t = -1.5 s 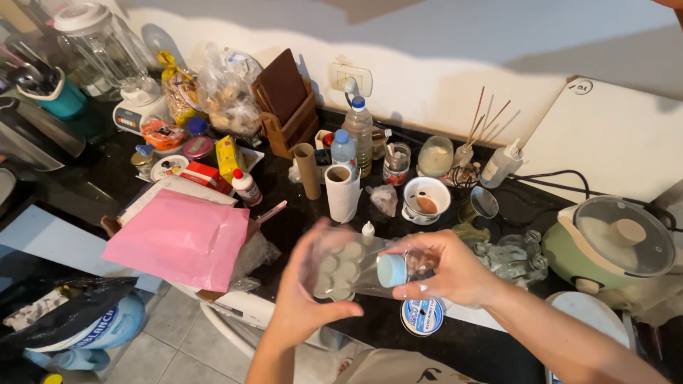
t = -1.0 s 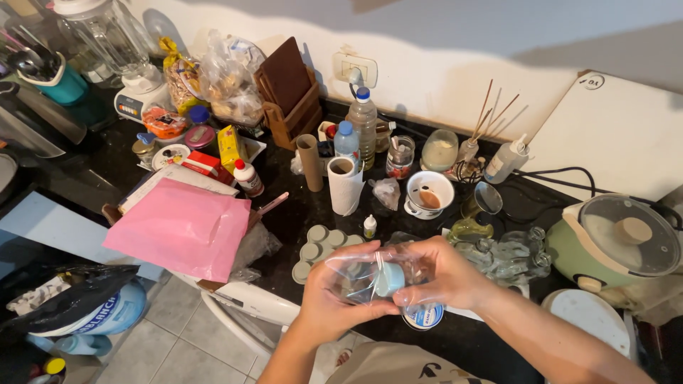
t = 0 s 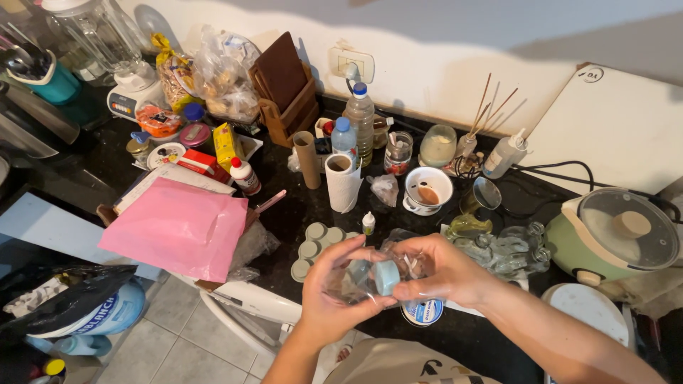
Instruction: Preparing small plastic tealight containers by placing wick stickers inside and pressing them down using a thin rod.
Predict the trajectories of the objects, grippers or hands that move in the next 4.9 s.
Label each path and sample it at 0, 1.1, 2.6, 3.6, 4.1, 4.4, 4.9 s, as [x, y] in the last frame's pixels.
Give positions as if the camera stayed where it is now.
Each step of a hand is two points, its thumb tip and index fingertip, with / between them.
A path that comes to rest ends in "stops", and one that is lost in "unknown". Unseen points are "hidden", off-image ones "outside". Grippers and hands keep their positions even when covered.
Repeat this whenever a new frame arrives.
left hand: [391, 300]/[364, 237] [383, 276]/[388, 265] [380, 277]/[375, 274] [371, 285]/[368, 284] [362, 283]/[361, 284] [362, 280]/[361, 280] [385, 306]/[360, 259]
right hand: [395, 294]/[383, 277] [391, 299]/[382, 267] [396, 286]/[389, 270] [403, 293]/[387, 281] [395, 276]/[402, 280] [390, 276]/[395, 279] [391, 273]/[392, 272]

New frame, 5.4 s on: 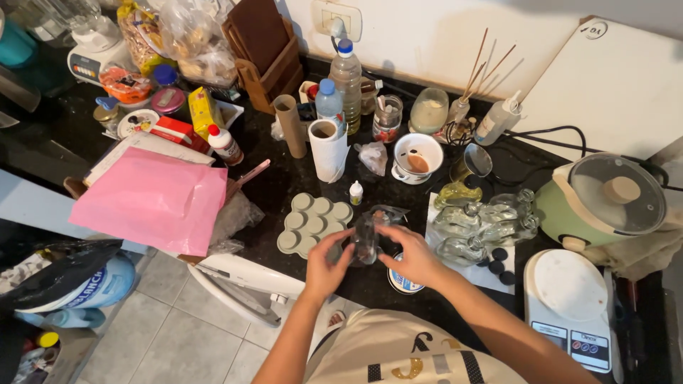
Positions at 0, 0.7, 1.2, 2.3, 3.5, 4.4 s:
ribbon spool with blue and white label: [406, 276] [406, 276] [406, 268] [413, 310] [404, 297] [404, 297]
small black-handled scissors: hidden hidden hidden hidden [665, 320] [635, 316]
short piece of thin white ribbon: hidden hidden hidden hidden [436, 272] [420, 262]
left hand: [355, 246]/[354, 230] [346, 248]/[343, 239] [327, 242]/[332, 233] [412, 308]/[406, 292] [420, 268]/[424, 276] [398, 261]/[405, 257]
right hand: [381, 259]/[377, 229] [377, 233]/[371, 229] [410, 283]/[412, 281] [440, 307]/[432, 288] [481, 295]/[469, 287] [614, 315]/[621, 325]

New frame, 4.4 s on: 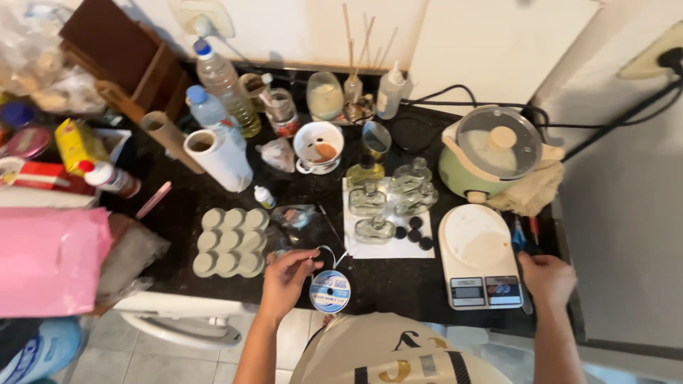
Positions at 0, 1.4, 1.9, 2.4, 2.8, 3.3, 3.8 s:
ribbon spool with blue and white label: [330, 291] [330, 291] [330, 291] [330, 291] [332, 291] [290, 296] [289, 306]
small black-handled scissors: [533, 254] [395, 313] [394, 301] [385, 290] [376, 293] [376, 293] hidden
short piece of thin white ribbon: [333, 256] [305, 253] [308, 255] [304, 252] [327, 244] hidden hidden
left hand: [310, 261]/[317, 255] [307, 288]/[308, 263] [303, 284]/[314, 265] [307, 297]/[274, 261] [328, 293]/[314, 286] [281, 305]/[278, 284] [264, 328]/[245, 265]
right hand: [523, 255]/[531, 262] [398, 297]/[405, 314] [405, 294]/[409, 303] [387, 290]/[396, 284] [340, 289]/[344, 283] [307, 275]/[294, 266] [328, 323]/[329, 334]

